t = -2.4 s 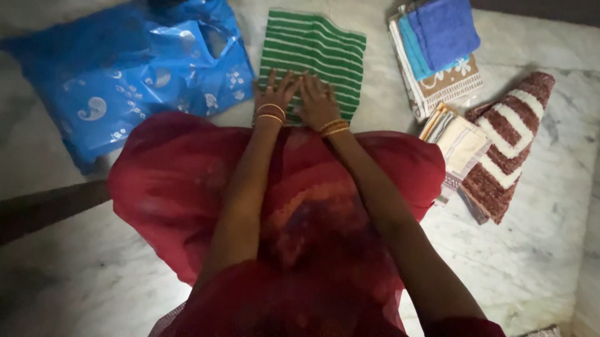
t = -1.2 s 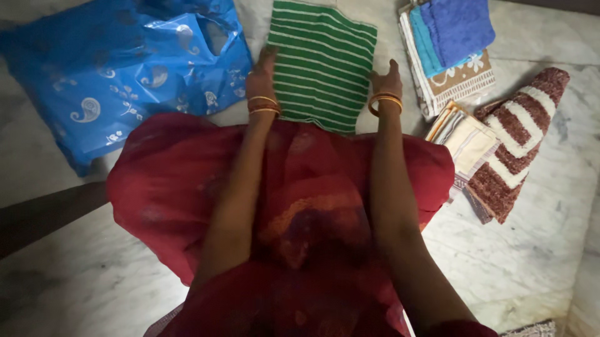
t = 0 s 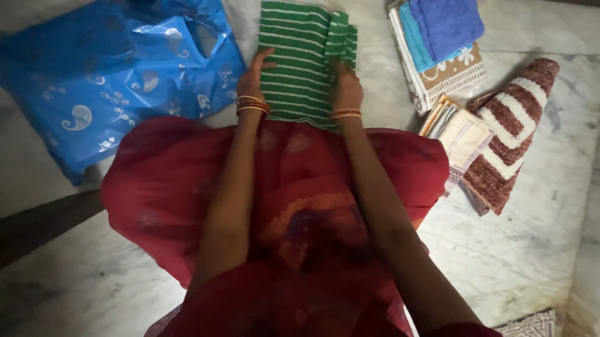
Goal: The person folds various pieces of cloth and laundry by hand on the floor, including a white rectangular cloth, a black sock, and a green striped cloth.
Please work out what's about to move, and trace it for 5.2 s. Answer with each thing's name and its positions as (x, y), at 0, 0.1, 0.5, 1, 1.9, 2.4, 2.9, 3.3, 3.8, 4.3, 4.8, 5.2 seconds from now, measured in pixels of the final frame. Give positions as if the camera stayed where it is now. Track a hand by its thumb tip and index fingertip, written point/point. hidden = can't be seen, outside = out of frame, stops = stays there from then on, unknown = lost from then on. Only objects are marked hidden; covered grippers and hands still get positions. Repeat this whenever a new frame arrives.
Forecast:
green cloth with white stripes: (304, 64) (306, 64) (313, 67) (313, 71) (285, 66) (285, 65) (286, 65) (291, 68) outside (306, 61) stops
left hand: (258, 62)/(271, 49) (259, 64)/(271, 49) (260, 63)/(273, 48) (255, 55)/(279, 38) (218, 57)/(228, 35) (218, 57)/(222, 30) (214, 57)/(222, 28) (202, 56)/(211, 28) outside (245, 73)/(259, 63) (249, 66)/(263, 52) (250, 60)/(264, 45)
right hand: (337, 81)/(336, 62) (349, 80)/(351, 63) (354, 83)/(362, 80) (353, 80)/(362, 77) (331, 76)/(347, 55) (324, 78)/(340, 48) (337, 65)/(343, 50) (346, 65)/(355, 43) outside (349, 85)/(359, 59) (347, 73)/(359, 42) (345, 68)/(348, 45)

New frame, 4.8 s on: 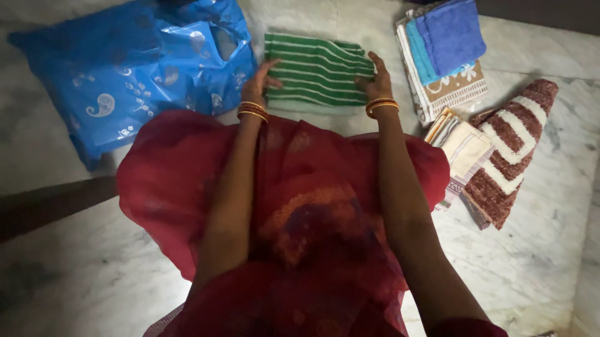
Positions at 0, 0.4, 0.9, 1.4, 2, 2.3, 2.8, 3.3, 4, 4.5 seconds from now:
green cloth with white stripes: (318, 71) (316, 73) (316, 70) (315, 68) (318, 64) (316, 67) (312, 60) (335, 23) (319, 73) (323, 74)
left hand: (263, 72)/(277, 60) (264, 66)/(278, 53) (256, 54)/(271, 45) (262, 66)/(273, 55) (265, 83)/(278, 70) (264, 81)/(276, 68) (250, 53)/(257, 39) (258, 11)/outside (272, 68)/(286, 55) (292, 39)/(306, 21)
right hand: (356, 83)/(368, 54) (354, 78)/(358, 57) (357, 79)/(356, 54) (359, 77)/(366, 51) (361, 77)/(370, 39) (365, 85)/(374, 63) (352, 84)/(347, 75) (396, 43)/(389, 30) (328, 94)/(325, 76) (334, 69)/(334, 32)

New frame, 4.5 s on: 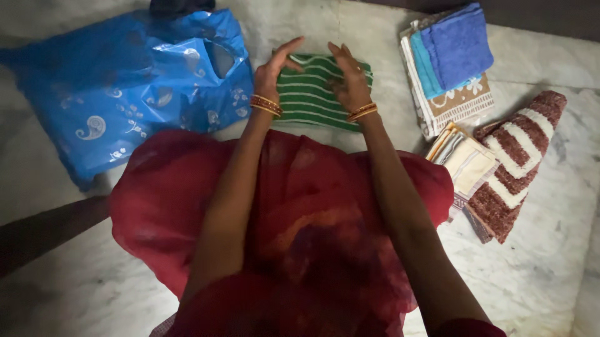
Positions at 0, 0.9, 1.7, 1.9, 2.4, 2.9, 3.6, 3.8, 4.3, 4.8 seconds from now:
left hand: (285, 57)/(299, 37) (277, 61)/(290, 35) (282, 94)/(302, 66) (282, 93)/(299, 62) (279, 80)/(291, 53) (265, 85)/(283, 59) (301, 90)/(311, 64) (290, 85)/(305, 58) (277, 85)/(299, 56) (270, 79)/(293, 55)
right hand: (330, 83)/(330, 46) (351, 62)/(350, 45) (326, 82)/(336, 59) (329, 81)/(340, 58) (330, 79)/(345, 57) (362, 85)/(386, 80) (306, 91)/(311, 66) (314, 83)/(320, 59) (328, 78)/(341, 56) (333, 77)/(349, 55)

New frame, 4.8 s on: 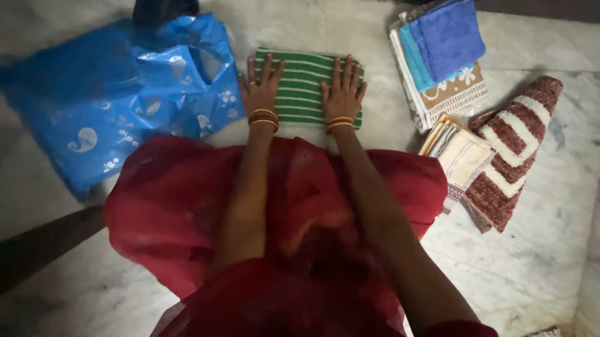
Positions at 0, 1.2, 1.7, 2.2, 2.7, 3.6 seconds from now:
green cloth with white stripes: (308, 89) (311, 87) (301, 88) (294, 78) (294, 84) (304, 91)
left hand: (260, 85)/(281, 60) (227, 87)/(235, 74) (252, 98)/(260, 92) (244, 95)/(250, 98) (241, 108)/(245, 102) (275, 91)/(294, 65)
right hand: (323, 81)/(338, 57) (296, 92)/(298, 90) (277, 118)/(265, 100) (338, 96)/(333, 72) (335, 120)/(331, 92) (308, 89)/(323, 67)

